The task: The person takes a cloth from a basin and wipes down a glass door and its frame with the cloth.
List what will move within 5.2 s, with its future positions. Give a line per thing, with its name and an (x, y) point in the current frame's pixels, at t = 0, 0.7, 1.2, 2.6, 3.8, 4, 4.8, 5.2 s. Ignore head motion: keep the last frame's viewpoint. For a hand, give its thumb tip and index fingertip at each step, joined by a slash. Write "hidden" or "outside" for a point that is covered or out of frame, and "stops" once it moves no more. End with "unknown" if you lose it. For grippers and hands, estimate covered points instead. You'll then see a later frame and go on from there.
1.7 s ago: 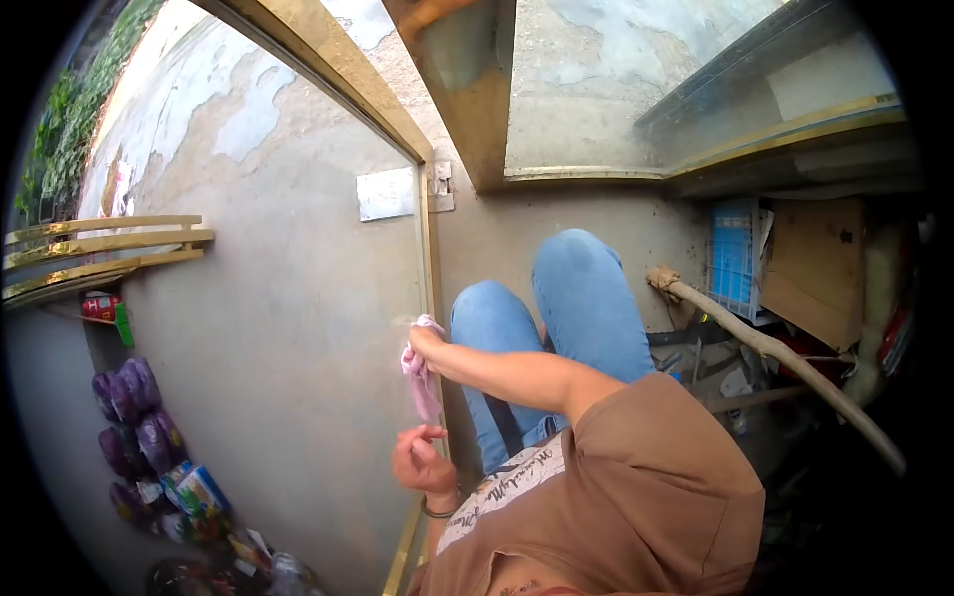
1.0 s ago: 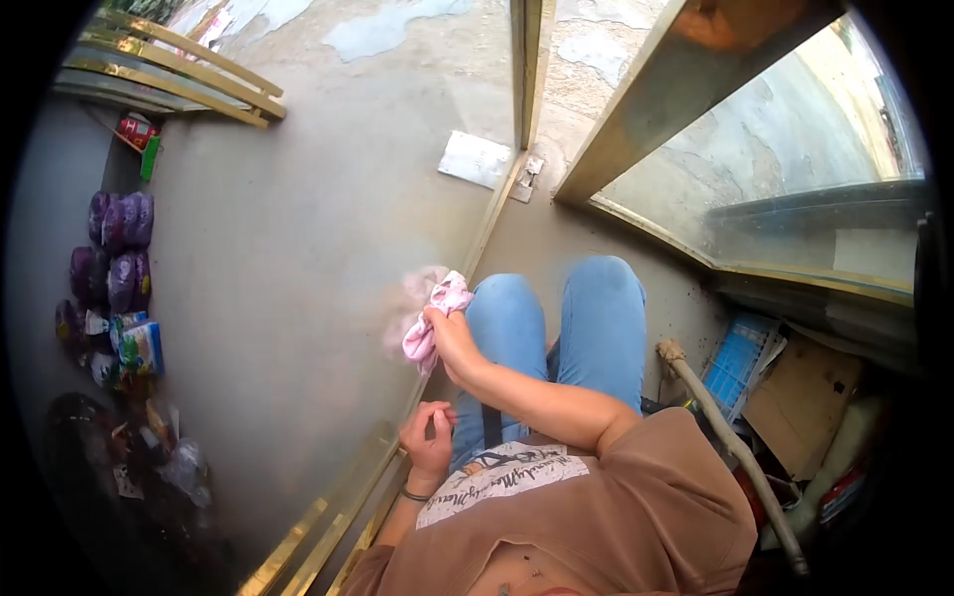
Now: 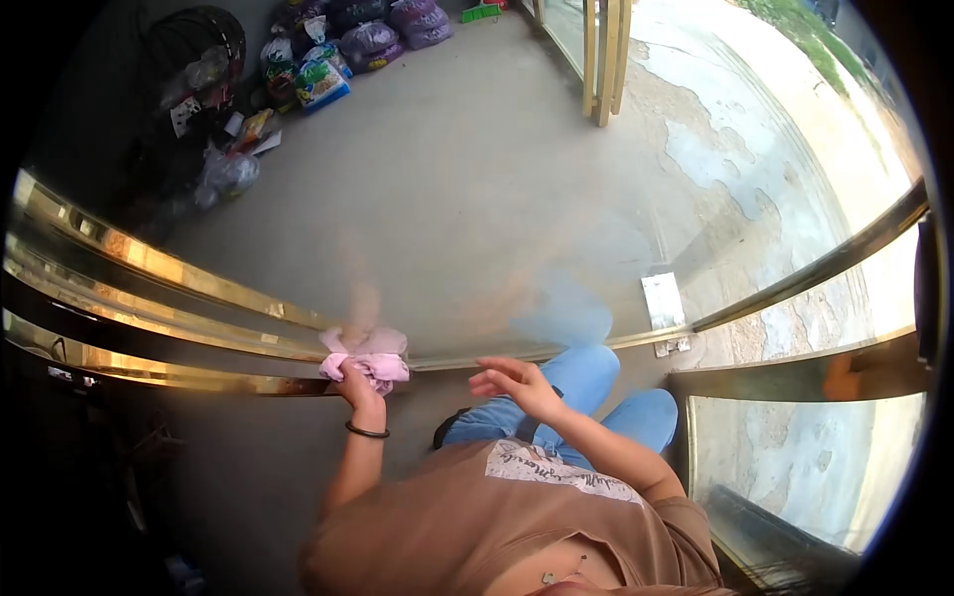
pink cloth: (367, 362) (448, 350) (492, 259) (785, 195) (680, 111) (633, 95) (627, 125) (680, 246)
gold-framed glass door: (492, 209) (516, 181) (608, 161) (784, 172) (680, 80) (754, 282) stops
left hand: (350, 354)/(352, 350) (429, 332)/(408, 331) (477, 223)/(465, 226) (797, 193)/(787, 167) (689, 105)/(683, 95) (638, 77)/(629, 75) (627, 109)/(627, 116) (678, 226)/(670, 224)
right hand: (491, 369)/(480, 358) (697, 290)/(750, 270) (729, 254)/(755, 229) (819, 164)/(825, 134) (874, 166)/(886, 131) (883, 188)/(897, 153) unknown

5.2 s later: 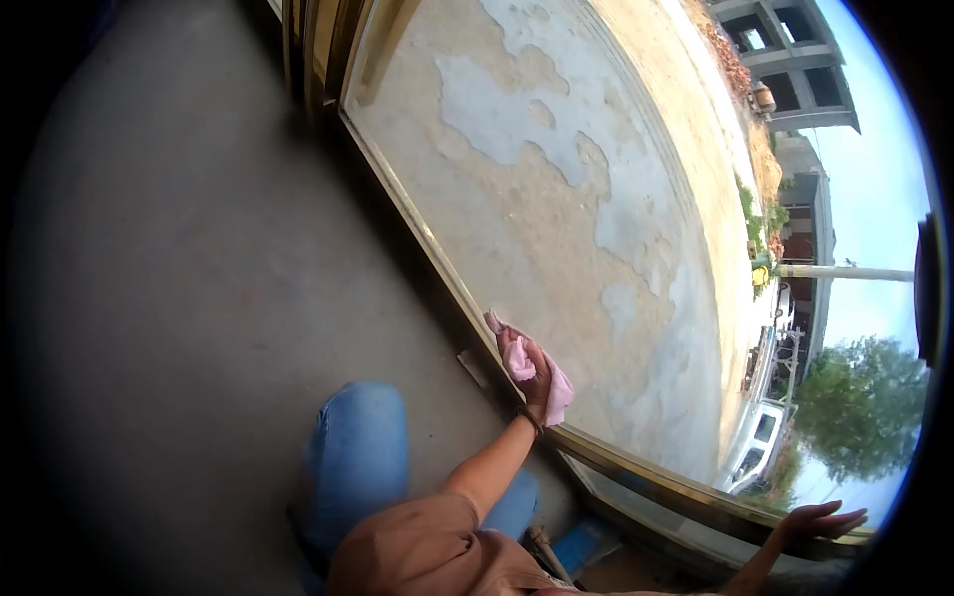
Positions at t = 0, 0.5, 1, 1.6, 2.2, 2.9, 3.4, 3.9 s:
pink cloth: (537, 372) (376, 121) (474, 291) (524, 319) (547, 405) (691, 509) (757, 570) (702, 544)
left hand: (523, 333)/(504, 320) (367, 83)/(363, 98) (458, 253)/(455, 257) (519, 294)/(501, 280) (538, 380)/(531, 378) (701, 505)/(708, 486) (769, 551)/(789, 551) (757, 573)/(799, 553)
right hand: (844, 504)/(866, 508) (843, 503)/(865, 508) (844, 502)/(865, 507) (835, 498)/(859, 507) (840, 490)/(866, 500) (830, 507)/(864, 512) (750, 577)/(771, 570) (696, 540)/(711, 547)

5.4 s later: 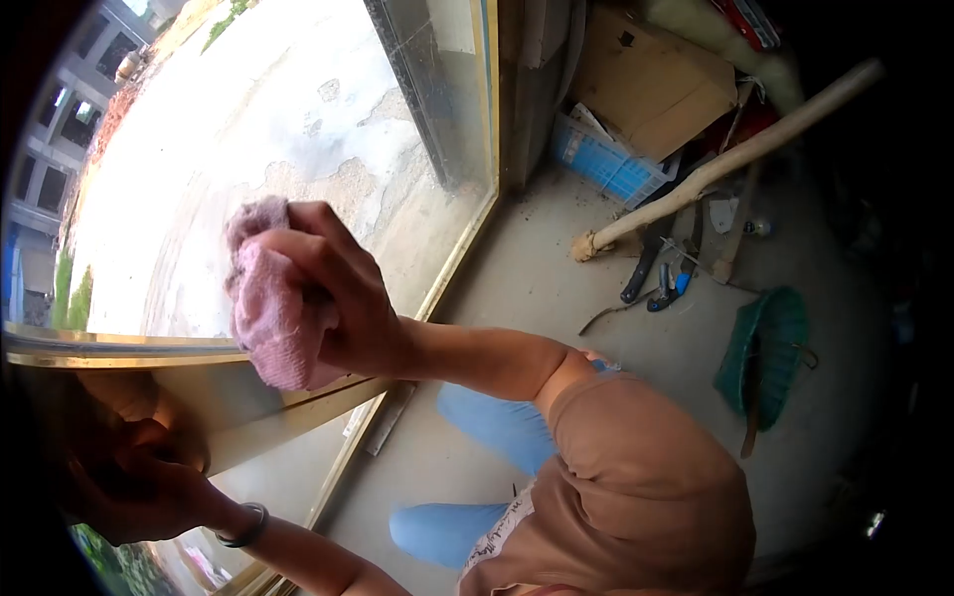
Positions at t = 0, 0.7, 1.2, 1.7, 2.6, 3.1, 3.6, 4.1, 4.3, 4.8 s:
pink cloth: (276, 298) (462, 213) outside (358, 206) hidden hidden (398, 368) (500, 142) (461, 220) (361, 343)
left hand: (103, 441)/(65, 446) (120, 453)/(73, 450) (124, 448)/(72, 455) (131, 446)/(74, 452) unknown
right hand: (263, 301)/(259, 238) (462, 178)/(474, 173) outside (354, 220)/(349, 182) unknown

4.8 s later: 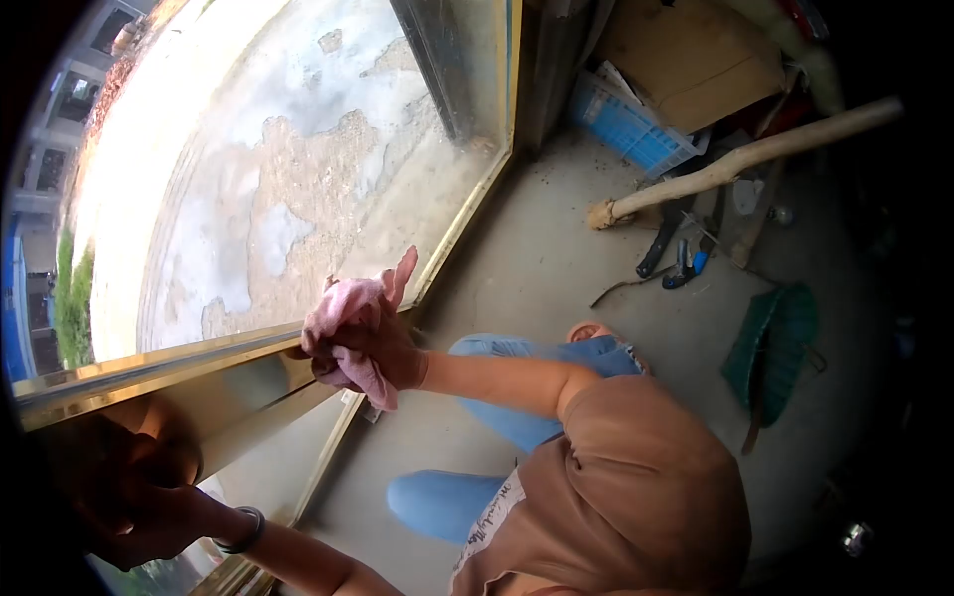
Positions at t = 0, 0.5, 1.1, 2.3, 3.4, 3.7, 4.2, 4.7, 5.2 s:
pink cloth: (352, 328) (420, 295) (135, 429) (456, 292) (444, 266) (464, 222) (402, 323) (400, 390) (353, 391)
left hand: (116, 479)/(73, 489) (105, 475)/(77, 494) (160, 556)/(85, 505) (132, 504)/(93, 477) (122, 490)/(103, 501) (116, 488)/(108, 512) (135, 476)/(99, 470) (289, 487)/(265, 484) (314, 504)/(316, 493)
right hand: (339, 336)/(328, 324) (405, 291)/(406, 295) (164, 485)/(120, 454) (459, 272)/(443, 263) (451, 264)/(450, 257) (460, 240)/(462, 239) (400, 342)/(410, 326) (401, 401)/(372, 375) (360, 387)/(345, 394)

